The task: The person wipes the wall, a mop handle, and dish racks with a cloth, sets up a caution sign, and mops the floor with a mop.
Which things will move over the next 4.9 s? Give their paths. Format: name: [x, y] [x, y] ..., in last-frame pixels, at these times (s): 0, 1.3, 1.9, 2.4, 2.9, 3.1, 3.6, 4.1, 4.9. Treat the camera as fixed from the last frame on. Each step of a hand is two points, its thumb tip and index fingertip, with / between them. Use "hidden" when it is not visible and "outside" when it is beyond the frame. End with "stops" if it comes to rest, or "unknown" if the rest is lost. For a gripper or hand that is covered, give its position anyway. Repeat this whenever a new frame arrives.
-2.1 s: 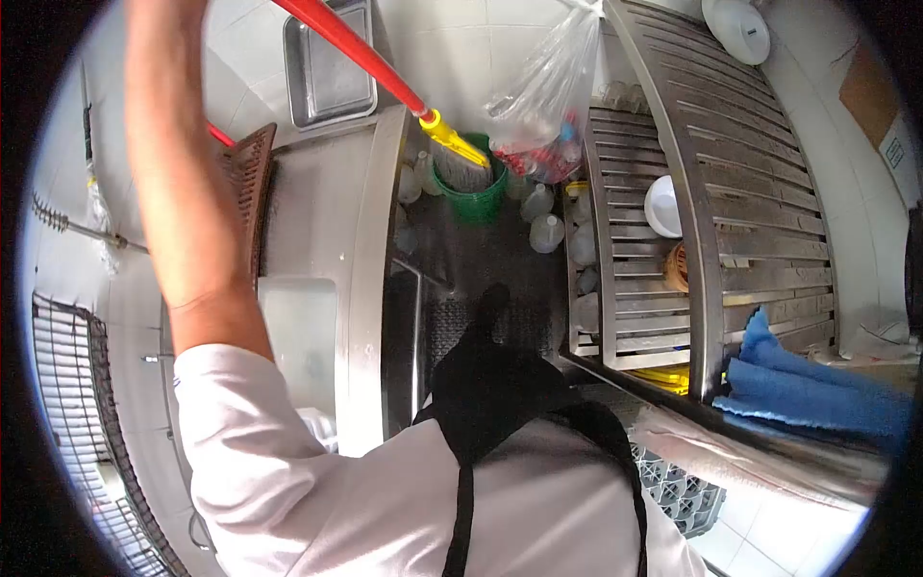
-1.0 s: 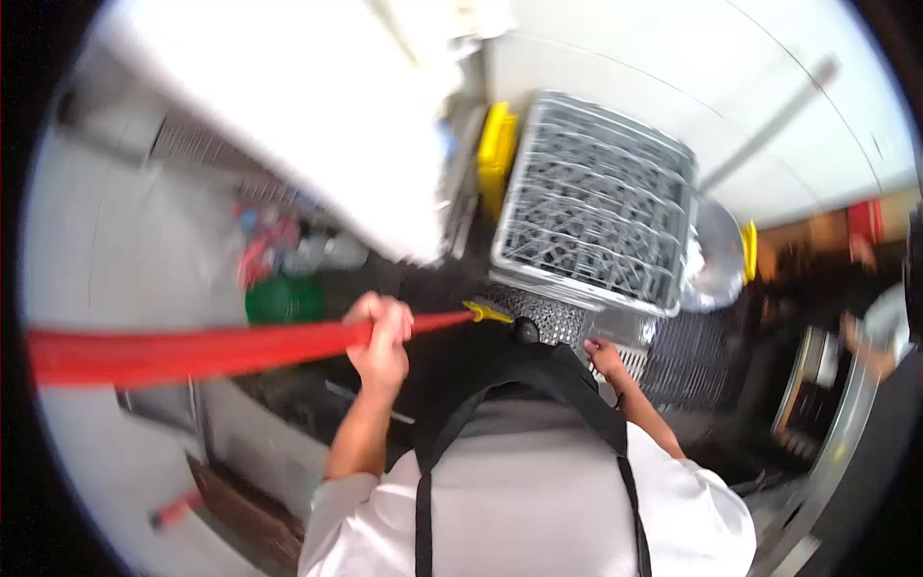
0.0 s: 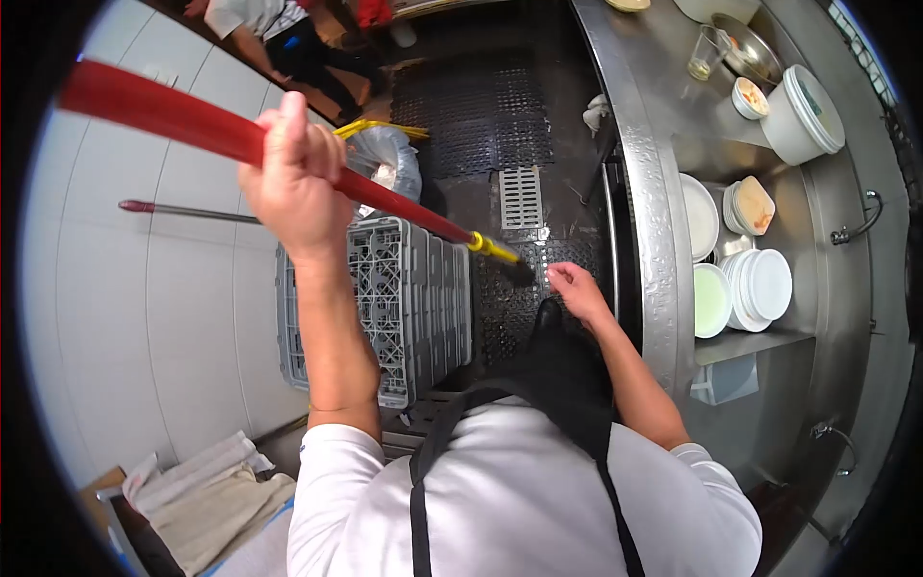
string mop with red handle and yellow clamp: [411, 212] [487, 92] [440, 131] [376, 175] [343, 153] [352, 120] [348, 158] [349, 153] [359, 143]
left hand: [288, 101]/[297, 151] [497, 25]/[498, 46] [399, 67]/[402, 99] [315, 192]/[326, 218] [324, 170]/[326, 193] [330, 137]/[330, 157] [328, 173]/[337, 190] [300, 180]/[313, 197] [302, 172]/[312, 191]
right hand: [547, 273]/[546, 272] [465, 127]/[477, 127] [429, 152]/[445, 143] [403, 221]/[400, 188] [533, 130]/[547, 129] [506, 117]/[518, 119] [504, 111]/[518, 117] [528, 118]/[544, 126] [541, 128]/[552, 130]

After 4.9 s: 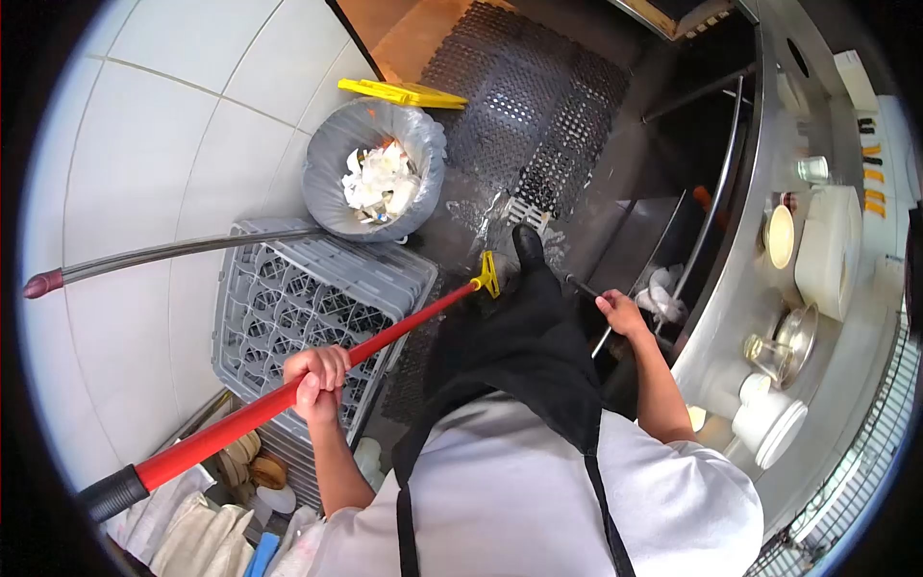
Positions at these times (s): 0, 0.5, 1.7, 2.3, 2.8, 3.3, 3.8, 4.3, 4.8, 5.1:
string mop with red handle and yellow clamp: [404, 326] [383, 369] [455, 312] [447, 290] [745, 23] outside outside hidden outside outside
yellow folding wet floor caution sign: [404, 94] [404, 94] [404, 94] [404, 94] [404, 94] [404, 94] [407, 80] [397, 30] [306, 41] [267, 48]
left hand: [311, 378]/[320, 386] [330, 409]/[336, 411] [376, 348]/[369, 354] [434, 260]/[433, 284] unknown
right hand: [598, 299]/[605, 299] [579, 319]/[588, 313] [584, 349]/[590, 342] [598, 326]/[610, 310] [654, 218]/[657, 200] outside unknown

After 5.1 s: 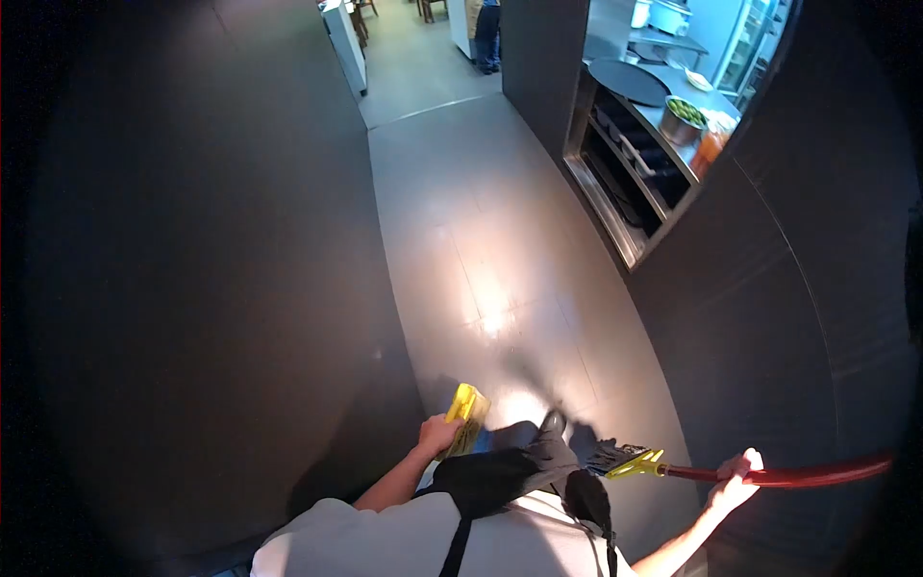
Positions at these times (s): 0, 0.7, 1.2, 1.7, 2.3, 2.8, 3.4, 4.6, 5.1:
string mop with red handle and yellow clamp: [710, 476] [631, 132] [558, 56] [515, 41] [481, 22] [476, 23] [500, 28] [525, 31] [509, 46]
yellow folding wet floor caution sign: [466, 414] [439, 220] [444, 150] [438, 120] [437, 128] [429, 131] stops
left hand: [461, 420]/[451, 422] [423, 193]/[425, 199] [428, 127]/[428, 126] [433, 88]/[432, 90] [426, 90]/[424, 91] [464, 70]/[460, 59] [516, 70]/[513, 69] [536, 69]/[533, 68] [512, 79]/[508, 76]
right hand: [748, 454]/[736, 471] [638, 114]/[642, 131] [570, 40]/[572, 50] [514, 35]/[518, 40] [486, 12]/[491, 16] outside outside outside [516, 19]/[519, 24]

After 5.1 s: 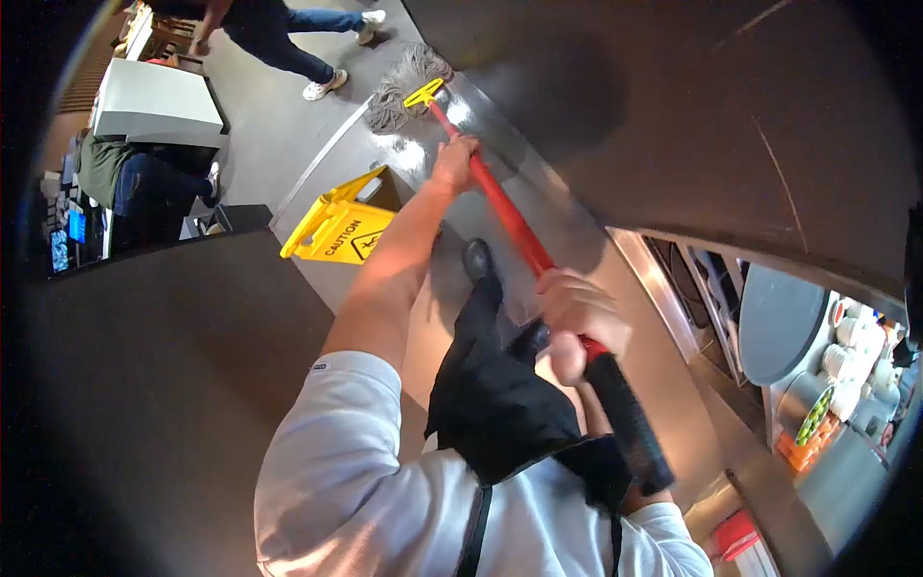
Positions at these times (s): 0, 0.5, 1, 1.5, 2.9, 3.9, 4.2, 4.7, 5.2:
string mop with red handle and yellow clamp: [473, 162] [602, 287] [408, 101] [253, 127] [336, 59] [304, 102] [418, 115] [615, 382] [573, 285]
left hand: [485, 165]/[474, 160] [618, 287]/[601, 281] [457, 114]/[455, 111] [314, 114]/[314, 123] [401, 62]/[400, 62] [371, 98]/[362, 108] [473, 107]/[458, 112] [630, 325]/[610, 327] [562, 250]/[557, 232]
right hand: [552, 335]/[559, 335] [787, 555]/[782, 517] [606, 74]/[598, 118] [199, 35]/[227, 43] outside [242, 27]/[278, 48] [534, 166]/[549, 205] outside/[750, 573] [681, 482]/[675, 479]

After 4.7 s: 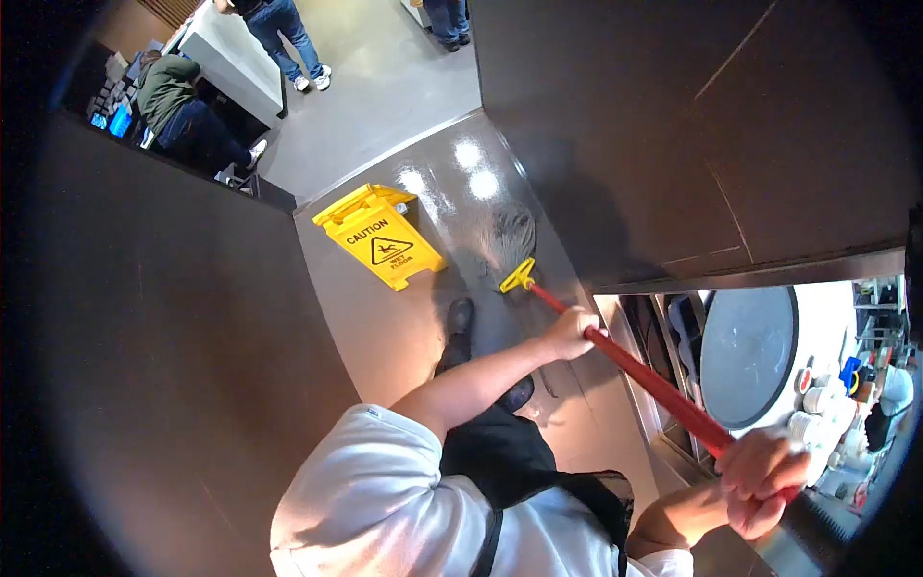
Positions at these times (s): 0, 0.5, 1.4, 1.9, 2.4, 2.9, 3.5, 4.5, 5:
string mop with red handle and yellow clamp: [594, 335] [565, 281] [519, 220] [486, 191] [547, 256] [560, 339] [559, 324] [570, 482] [450, 394]
yellow folding wet floor caution sign: [379, 238] [379, 238] [382, 239] [399, 224] [440, 182] [468, 151] stops
left hand: [606, 336]/[588, 336] [555, 282]/[555, 265] [315, 206]/[331, 218] [348, 197]/[354, 196] [392, 145]/[400, 146] [421, 113]/[429, 112] [524, 300]/[531, 273] [574, 443]/[562, 441] [479, 361]/[467, 363]
right hand: [774, 508]/[762, 490] [656, 433]/[648, 442] [819, 290]/[771, 342] [698, 65]/[679, 147] [854, 468]/[813, 508] [801, 533]/[761, 566] [786, 543]/[750, 557] outside [524, 569]/[532, 547]

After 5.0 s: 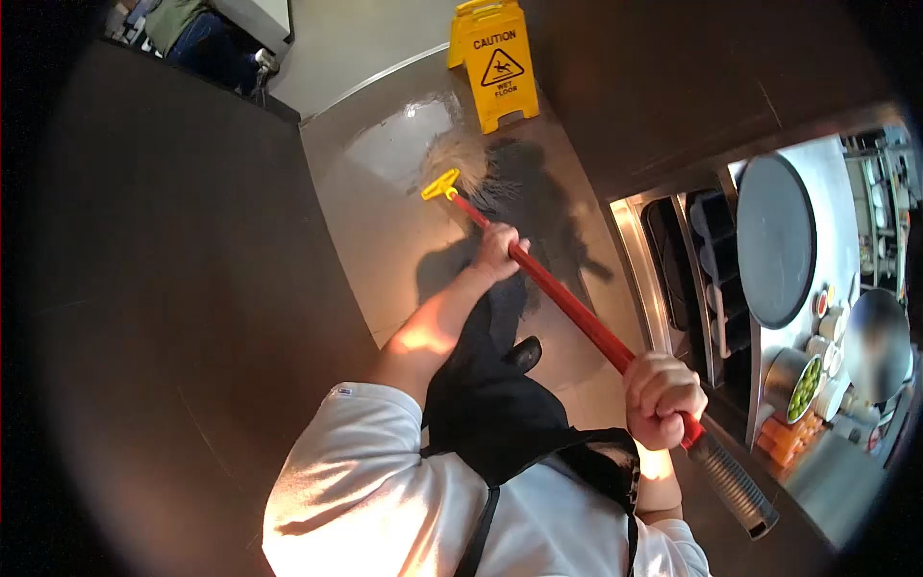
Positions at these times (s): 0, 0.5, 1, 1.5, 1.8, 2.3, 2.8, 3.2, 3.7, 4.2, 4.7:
string mop with red handle and yellow clamp: [519, 255] [419, 161] [489, 362] [377, 222] [363, 214] [399, 360] [318, 231] [359, 233] [553, 474] [534, 355] [514, 326]
left hand: [526, 246]/[513, 247] [436, 163]/[434, 157] [522, 327]/[503, 327] [395, 203]/[395, 205] [388, 206]/[380, 197] [460, 327]/[443, 332] [343, 214]/[342, 212] [385, 216]/[378, 208] [571, 410]/[547, 409] [537, 321]/[532, 313] [506, 299]/[501, 289]
right hand: [676, 428]/[660, 410] [446, 253]/[464, 256] outside/[621, 536] [406, 320]/[416, 320] [369, 305]/[391, 300] [484, 572]/[500, 520] [336, 314]/[344, 315] [377, 327]/[385, 325] outside [604, 511]/[602, 499] [550, 438]/[560, 441]

